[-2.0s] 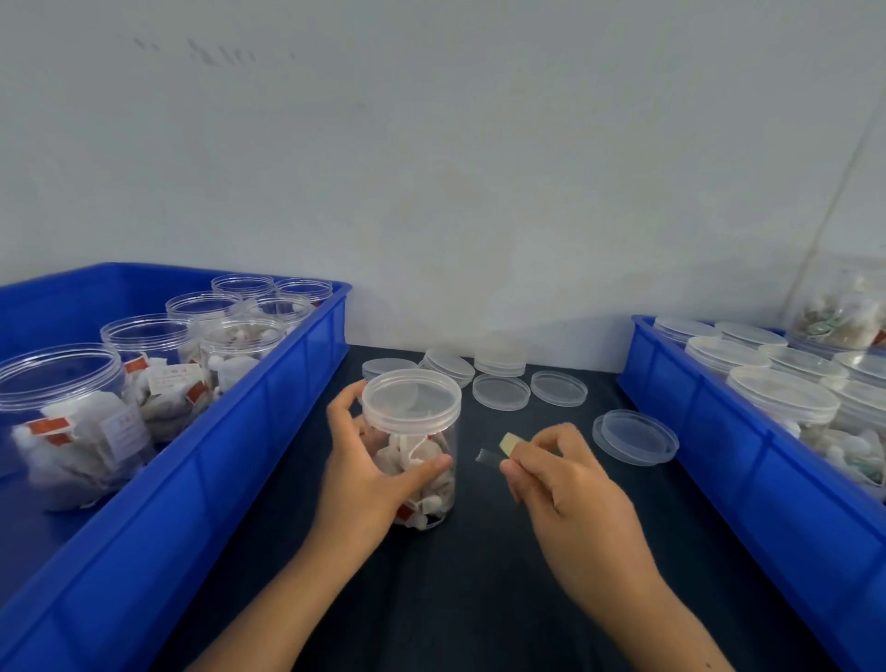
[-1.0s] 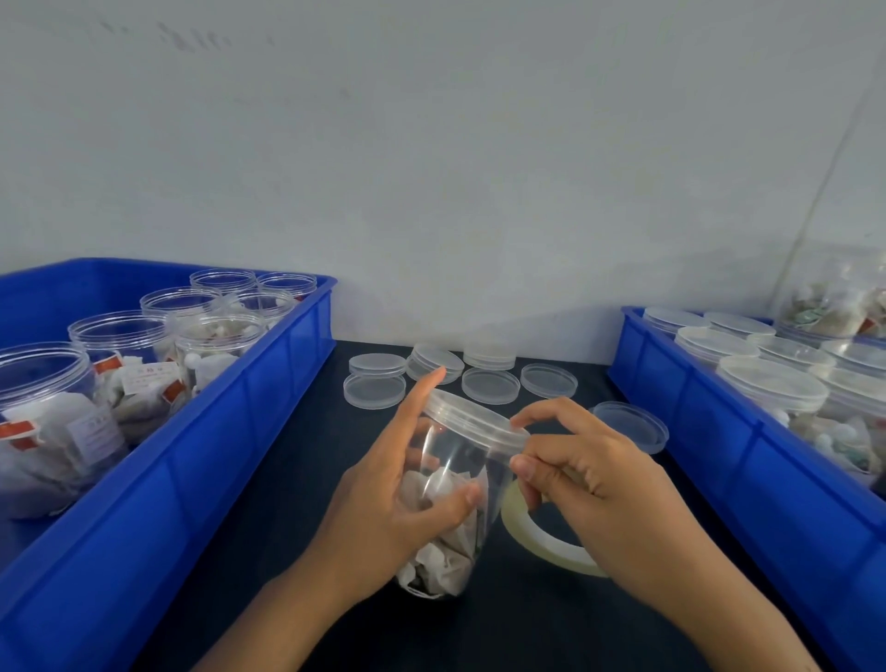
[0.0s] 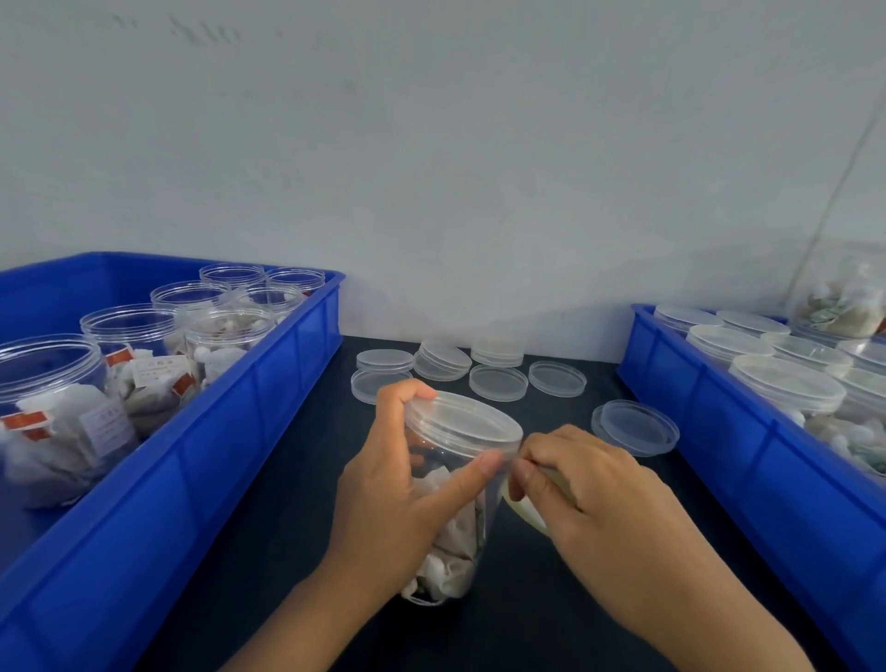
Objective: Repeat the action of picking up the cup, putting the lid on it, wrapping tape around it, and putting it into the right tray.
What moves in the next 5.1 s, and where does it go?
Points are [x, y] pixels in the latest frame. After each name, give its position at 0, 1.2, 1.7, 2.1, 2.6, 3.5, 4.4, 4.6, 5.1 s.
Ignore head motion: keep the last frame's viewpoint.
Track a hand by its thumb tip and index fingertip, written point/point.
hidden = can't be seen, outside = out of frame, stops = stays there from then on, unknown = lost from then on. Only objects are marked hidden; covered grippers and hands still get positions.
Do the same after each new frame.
lidded clear jar of tea bags: [451, 499] [441, 502] [448, 508] [443, 485] [424, 488] [446, 525] [433, 487] stops
roll of clear tape: [534, 504] [543, 443] [542, 459] [526, 461] [541, 462] [571, 467] [518, 465] [514, 459] [545, 476]
left hand: [501, 470]/[445, 395] [475, 464]/[437, 391] [470, 466]/[428, 407] [491, 470]/[435, 397] [489, 466]/[420, 394] [483, 494]/[439, 405] [506, 485]/[432, 380] [498, 476]/[434, 394] [495, 492]/[438, 395]
right hand: [509, 454]/[506, 486] [520, 442]/[537, 481] [516, 447]/[543, 499] [472, 453]/[519, 502] [498, 478]/[553, 518] [524, 464]/[577, 494] [487, 450]/[526, 509] [495, 450]/[513, 506] [513, 461]/[569, 510]

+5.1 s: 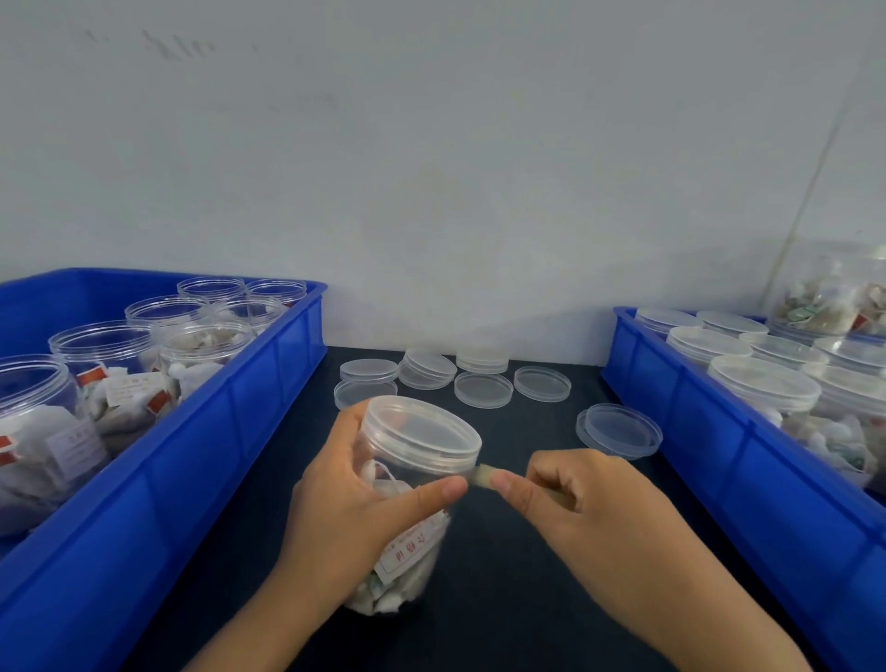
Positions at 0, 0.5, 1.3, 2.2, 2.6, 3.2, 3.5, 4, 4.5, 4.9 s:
lidded clear jar of tea bags: [408, 506] [413, 526] [402, 521] [401, 522] [412, 542] [412, 516] [396, 515] [391, 517] [400, 534] [401, 536]
roll of clear tape: [521, 486] [513, 453] [499, 477] [529, 471] [534, 473] [513, 484] [489, 475] [511, 474] stops
left hand: [467, 505]/[413, 407] [461, 513]/[438, 432] [452, 505]/[411, 412] [454, 480]/[408, 419] [437, 497]/[430, 433] [383, 414]/[422, 406] [454, 465]/[391, 410] [445, 472]/[385, 409] [438, 503]/[412, 424] [429, 515]/[410, 426]
right hand: [486, 472]/[546, 519] [500, 468]/[515, 490] [455, 489]/[504, 520] [496, 471]/[544, 502] [496, 466]/[533, 505] [472, 469]/[521, 516] [445, 482]/[490, 515] [481, 475]/[530, 512] [489, 471]/[531, 504] [488, 474]/[532, 503]

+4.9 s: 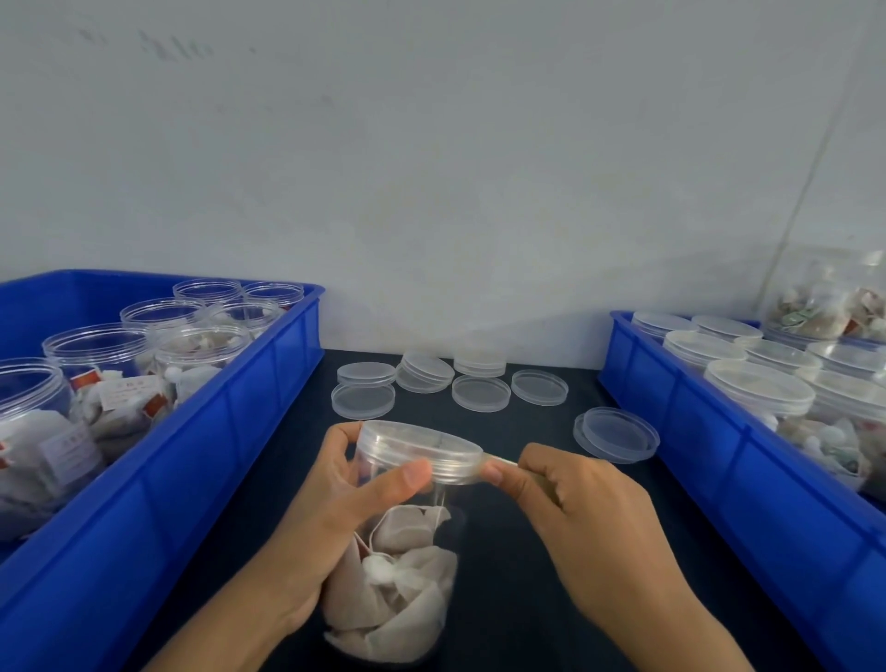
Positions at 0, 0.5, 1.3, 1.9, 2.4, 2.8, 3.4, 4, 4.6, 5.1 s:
lidded clear jar of tea bags: [403, 542] [401, 535] [380, 529] [383, 529] [393, 539] [402, 518] [372, 514] [388, 521] [398, 533] [403, 518]
roll of clear tape: [515, 472] [511, 482] [478, 471] [514, 484] [515, 485] [513, 500] [475, 509] [496, 474] [504, 477] [498, 485]
left hand: [432, 520]/[410, 430] [427, 454]/[415, 443] [422, 472]/[390, 420] [412, 507]/[415, 424] [405, 513]/[412, 429] [406, 422]/[427, 417] [422, 483]/[387, 414] [411, 502]/[412, 422] [417, 488]/[419, 428] [468, 503]/[415, 410]
right hand: [490, 479]/[532, 507] [478, 480]/[517, 517] [471, 490]/[495, 516] [472, 485]/[529, 506] [474, 485]/[514, 506] [463, 487]/[512, 522] [460, 484]/[513, 528] [475, 475]/[517, 505] [475, 471]/[525, 507] [454, 472]/[507, 521]

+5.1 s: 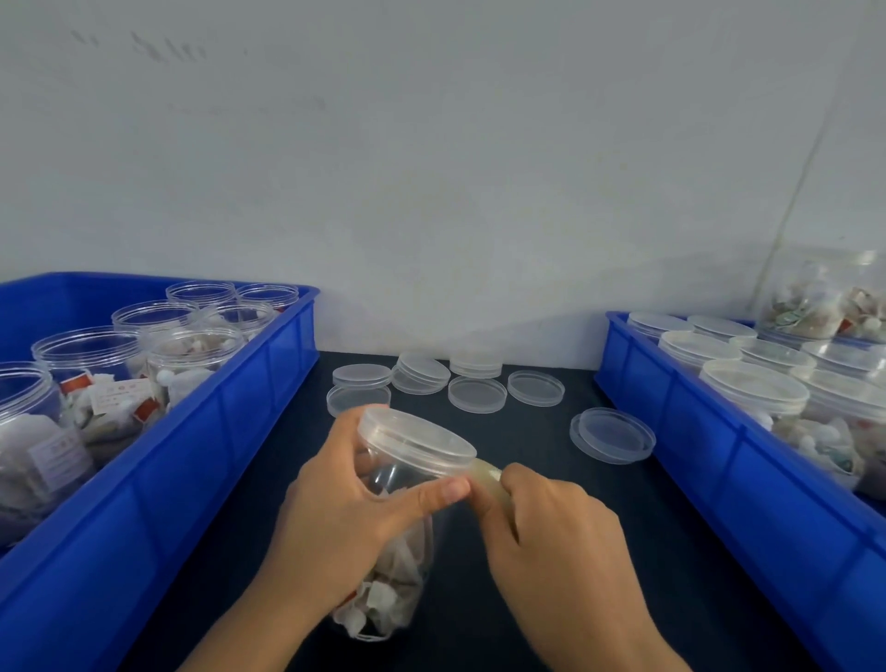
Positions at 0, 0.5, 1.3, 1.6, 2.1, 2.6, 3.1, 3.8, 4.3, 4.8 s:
lidded clear jar of tea bags: [397, 522] [384, 524] [391, 526] [390, 496] [397, 479] [409, 483] [426, 474] [516, 514] [456, 468] [437, 470]
roll of clear tape: [493, 488] [480, 476] [485, 469] [479, 492] [479, 495] [495, 479] [505, 462] [602, 408] [563, 448] [527, 484]
left hand: [462, 506]/[410, 413] [438, 498]/[410, 419] [467, 514]/[391, 416] [472, 524]/[394, 401] [473, 539]/[402, 401] [482, 542]/[407, 406] [506, 543]/[432, 392] [601, 625]/[528, 431] [531, 541]/[451, 390] [505, 536]/[422, 400]
right hand: [449, 474]/[502, 524] [471, 462]/[494, 504] [461, 467]/[488, 501] [456, 479]/[461, 528] [457, 494]/[473, 532] [475, 484]/[495, 520] [500, 474]/[512, 503] [599, 401]/[600, 441] [507, 441]/[514, 480] [464, 492]/[469, 504]

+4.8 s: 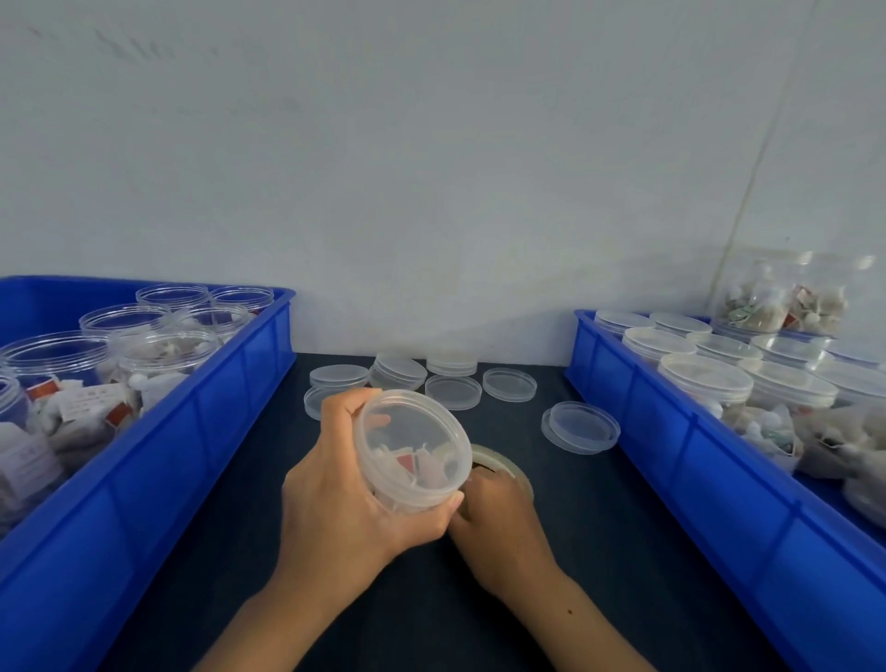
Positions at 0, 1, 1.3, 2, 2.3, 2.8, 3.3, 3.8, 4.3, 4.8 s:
lidded clear jar of tea bags: [410, 460] [410, 519] [408, 516] [474, 481] [633, 388] [829, 397] [784, 457] [753, 431] stops
roll of clear tape: [498, 474] hidden hidden hidden [475, 488] stops
left hand: [474, 519]/[395, 396] [458, 517]/[399, 422] [465, 502]/[400, 421] [539, 469]/[457, 375] [652, 378]/[598, 284] [813, 369]/[815, 292] [770, 439]/[763, 402] [743, 442]/[738, 407] [465, 390]/[477, 386] [113, 405]/[147, 398]
right hand: [439, 484]/[444, 496] [441, 457]/[426, 393] [440, 456]/[428, 400] [437, 497]/[481, 395] [583, 400]/[657, 300] [786, 378]/[857, 301] [750, 469]/[800, 408] [752, 423]/[825, 380] [471, 396]/[480, 364] [199, 428]/[166, 415]

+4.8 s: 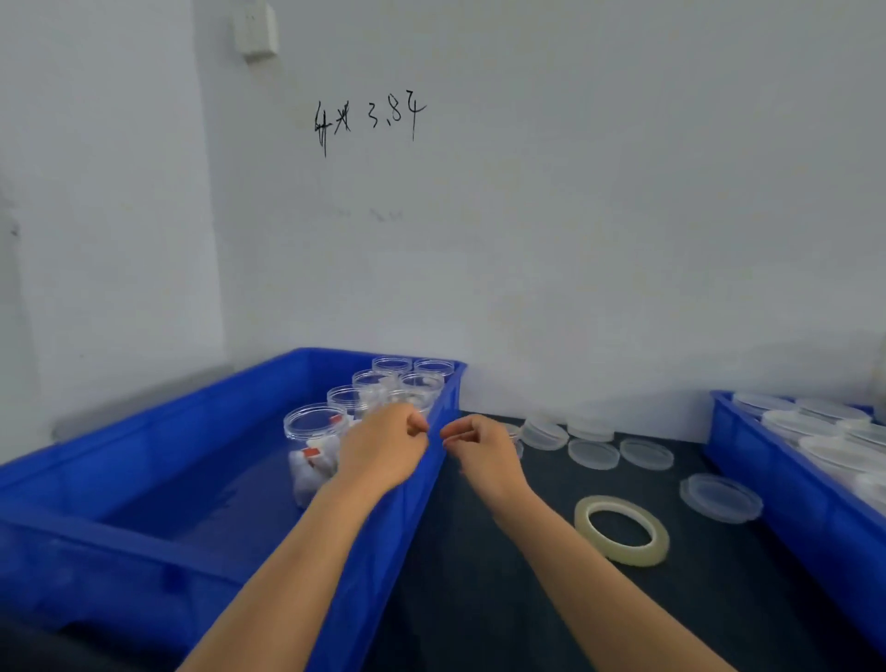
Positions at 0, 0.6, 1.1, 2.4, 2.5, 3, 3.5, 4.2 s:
clear jar of tea bags: [317, 456] [322, 458] [428, 370] [506, 458] [495, 455] [484, 451] [530, 467] [564, 484]
clear plastic lid: [496, 450] [496, 450] [496, 450] hidden hidden hidden [591, 494] [628, 487]
left hand: [420, 427]/[430, 426] [325, 436]/[324, 433] [424, 358]/[432, 344] [536, 496]/[485, 450] [527, 488]/[472, 447] [515, 475]/[457, 440] [552, 508]/[497, 465] [558, 488]/[538, 463]
right hand: [456, 446]/[440, 436] [348, 450]/[334, 420] [432, 364]/[445, 357] [553, 452]/[546, 439] [532, 464]/[525, 442] [509, 459]/[517, 460] [586, 514]/[603, 501] [622, 459]/[618, 438]

